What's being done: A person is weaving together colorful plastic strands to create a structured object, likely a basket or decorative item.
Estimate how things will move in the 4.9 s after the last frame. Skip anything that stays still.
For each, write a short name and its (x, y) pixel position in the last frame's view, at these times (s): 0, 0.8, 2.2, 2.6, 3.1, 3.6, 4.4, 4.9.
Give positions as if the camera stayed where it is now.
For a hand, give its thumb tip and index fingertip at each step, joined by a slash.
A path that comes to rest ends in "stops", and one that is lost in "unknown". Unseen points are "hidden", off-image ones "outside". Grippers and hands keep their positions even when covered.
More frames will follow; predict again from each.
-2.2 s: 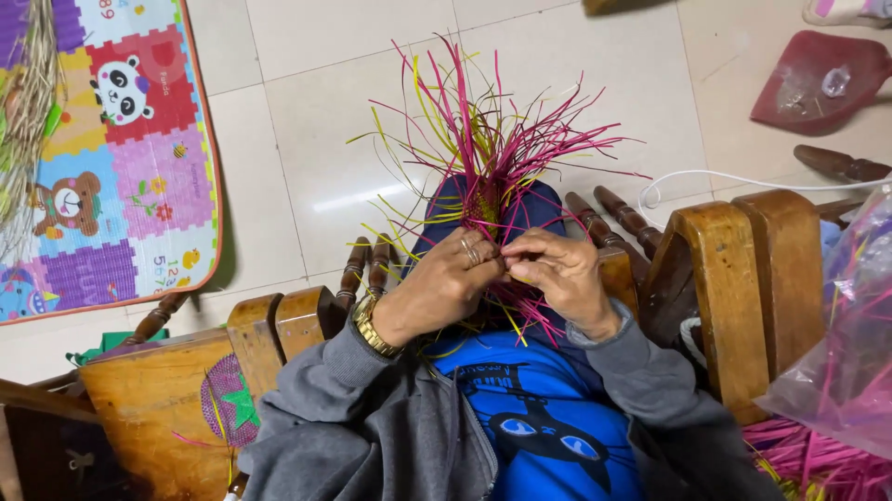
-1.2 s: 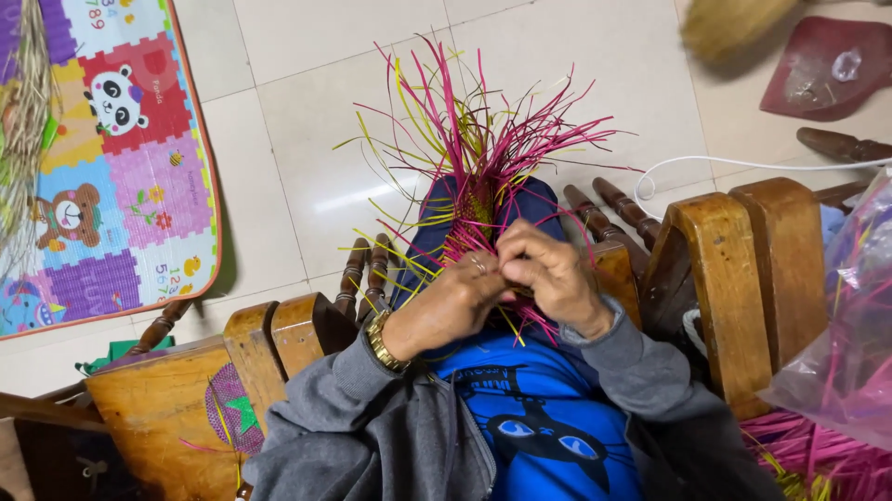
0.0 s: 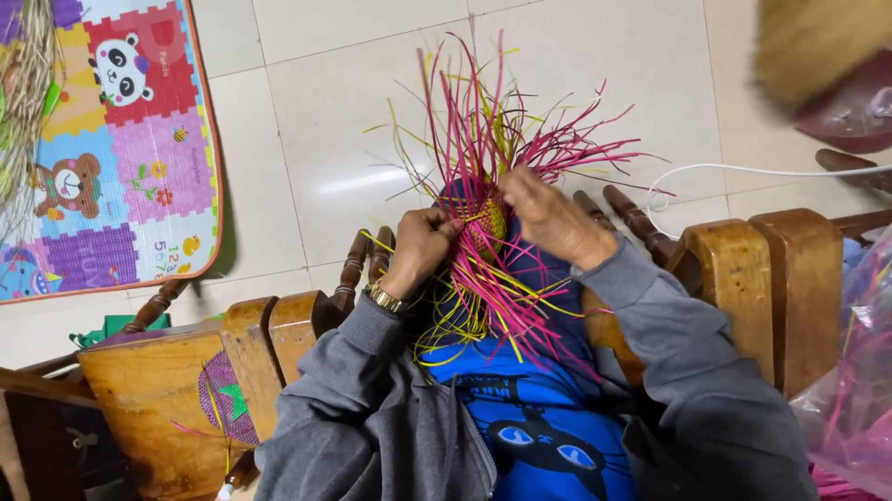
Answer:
left hand: (463, 225)/(456, 234) (463, 222)/(468, 228) (468, 216)/(469, 226) (473, 214)/(472, 224) (466, 221)/(465, 231) (466, 222)/(459, 233) stops
right hand: (516, 197)/(500, 196) (469, 220)/(467, 208) (479, 239)/(481, 216) (479, 237)/(476, 226) (502, 248)/(500, 214) (706, 186)/(732, 156) (459, 221)/(453, 220) (466, 227)/(451, 210)

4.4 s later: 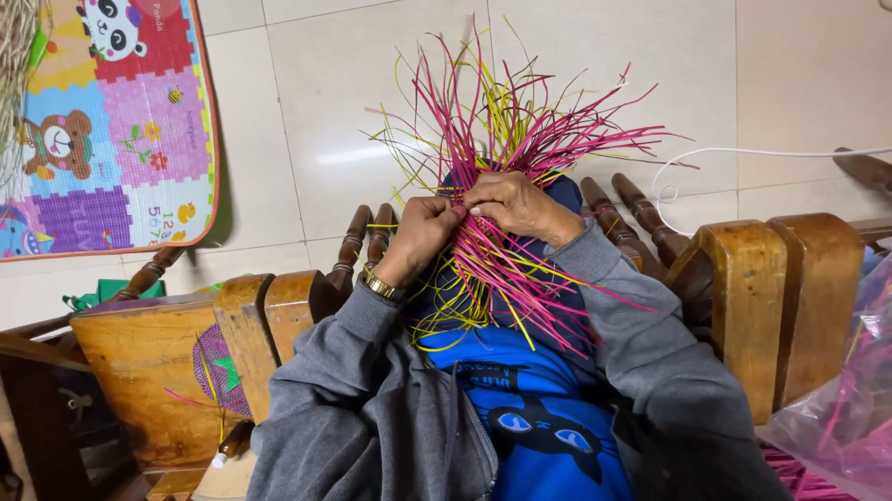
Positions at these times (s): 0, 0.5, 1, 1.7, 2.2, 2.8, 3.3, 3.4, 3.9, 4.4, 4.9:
left hand: (458, 211)/(459, 224) (457, 215)/(464, 225) (460, 219)/(472, 220) (474, 218)/(474, 216) (470, 218)/(476, 215) (465, 220)/(475, 221) (467, 224)/(468, 223) (476, 229)/(474, 222) (467, 213)/(471, 212) stops
right hand: (468, 208)/(462, 207) (475, 215)/(461, 196) (486, 219)/(472, 225) (476, 173)/(468, 176) (474, 214)/(468, 199) (490, 206)/(484, 195) (495, 210)/(488, 212) (477, 200)/(472, 200) (475, 209)/(475, 204) (490, 229)/(487, 224) (496, 232)/(487, 230)

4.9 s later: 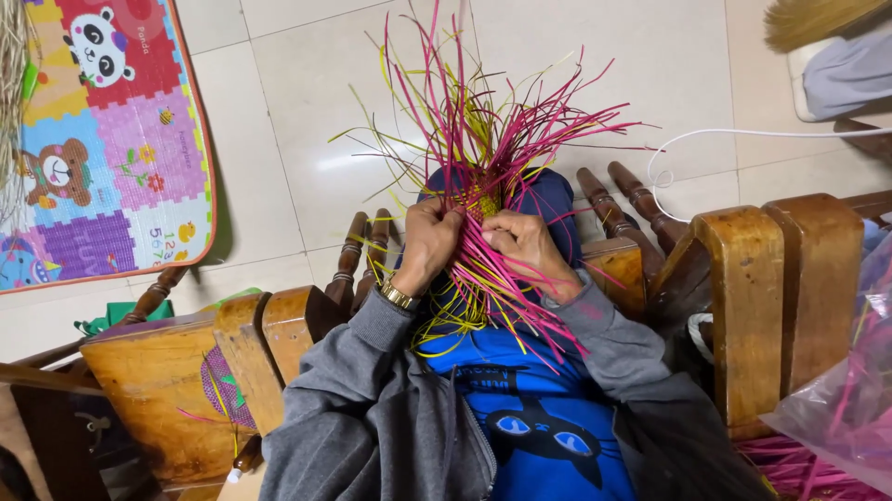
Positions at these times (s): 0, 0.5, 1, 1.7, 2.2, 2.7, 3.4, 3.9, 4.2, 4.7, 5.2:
left hand: (457, 212)/(463, 219) (461, 218)/(470, 221) (455, 213)/(463, 223) (465, 215)/(466, 215) (474, 194)/(467, 206) (445, 219)/(452, 231) (449, 212)/(457, 218) (452, 211)/(459, 213) (462, 208)/(468, 216) (451, 204)/(458, 216) (468, 208)/(467, 215)
right hand: (487, 232)/(478, 232) (495, 193)/(489, 187) (491, 228)/(495, 235) (466, 214)/(459, 201) (414, 281)/(411, 269) (473, 227)/(460, 212) (467, 213)/(457, 215) (458, 213)/(454, 210) (463, 197)/(460, 197) (466, 216)/(461, 217) (469, 192)/(474, 192)

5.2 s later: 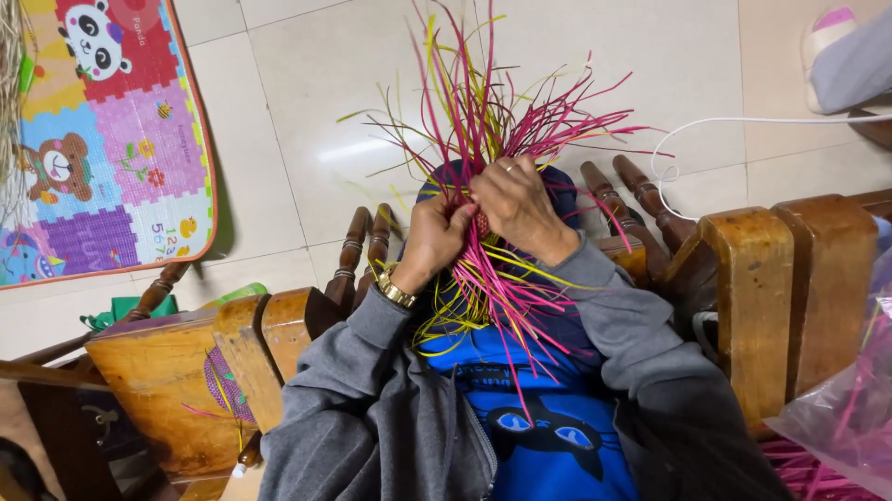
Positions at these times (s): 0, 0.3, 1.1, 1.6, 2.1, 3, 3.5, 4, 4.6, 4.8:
left hand: (470, 207)/(469, 214) (457, 206)/(463, 214) (465, 210)/(462, 213) (450, 194)/(455, 201) (441, 214)/(453, 219) (455, 206)/(464, 211) (462, 203)/(466, 202) (460, 204)/(465, 206) (473, 210)/(470, 206) (463, 204)/(468, 202)
right hand: (471, 192)/(476, 191) (477, 184)/(479, 189) (475, 214)/(467, 202) (452, 209)/(453, 212) (464, 217)/(455, 197) (459, 192)/(457, 190) (459, 192)/(459, 194) (470, 193)/(471, 188) (466, 183)/(464, 193) (478, 183)/(475, 186)

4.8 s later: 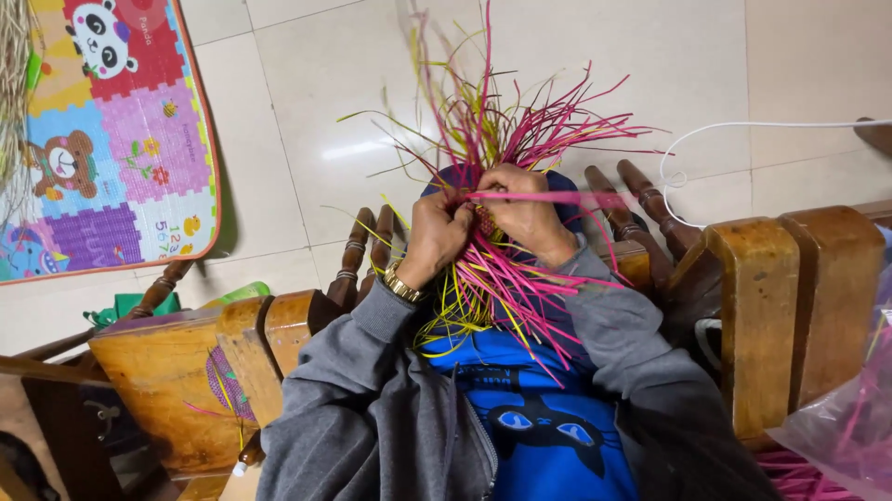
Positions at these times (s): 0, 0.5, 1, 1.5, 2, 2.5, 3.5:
left hand: (468, 208)/(472, 206) (472, 206)/(467, 215) (481, 179)/(475, 189) (450, 214)/(458, 222) (448, 212)/(457, 215) (466, 210)/(468, 211) (461, 204)/(471, 202)
right hand: (483, 188)/(480, 192) (480, 213)/(475, 206) (427, 248)/(425, 248) (460, 216)/(458, 198) (459, 208)/(456, 197) (470, 206)/(464, 206) (467, 194)/(466, 185)

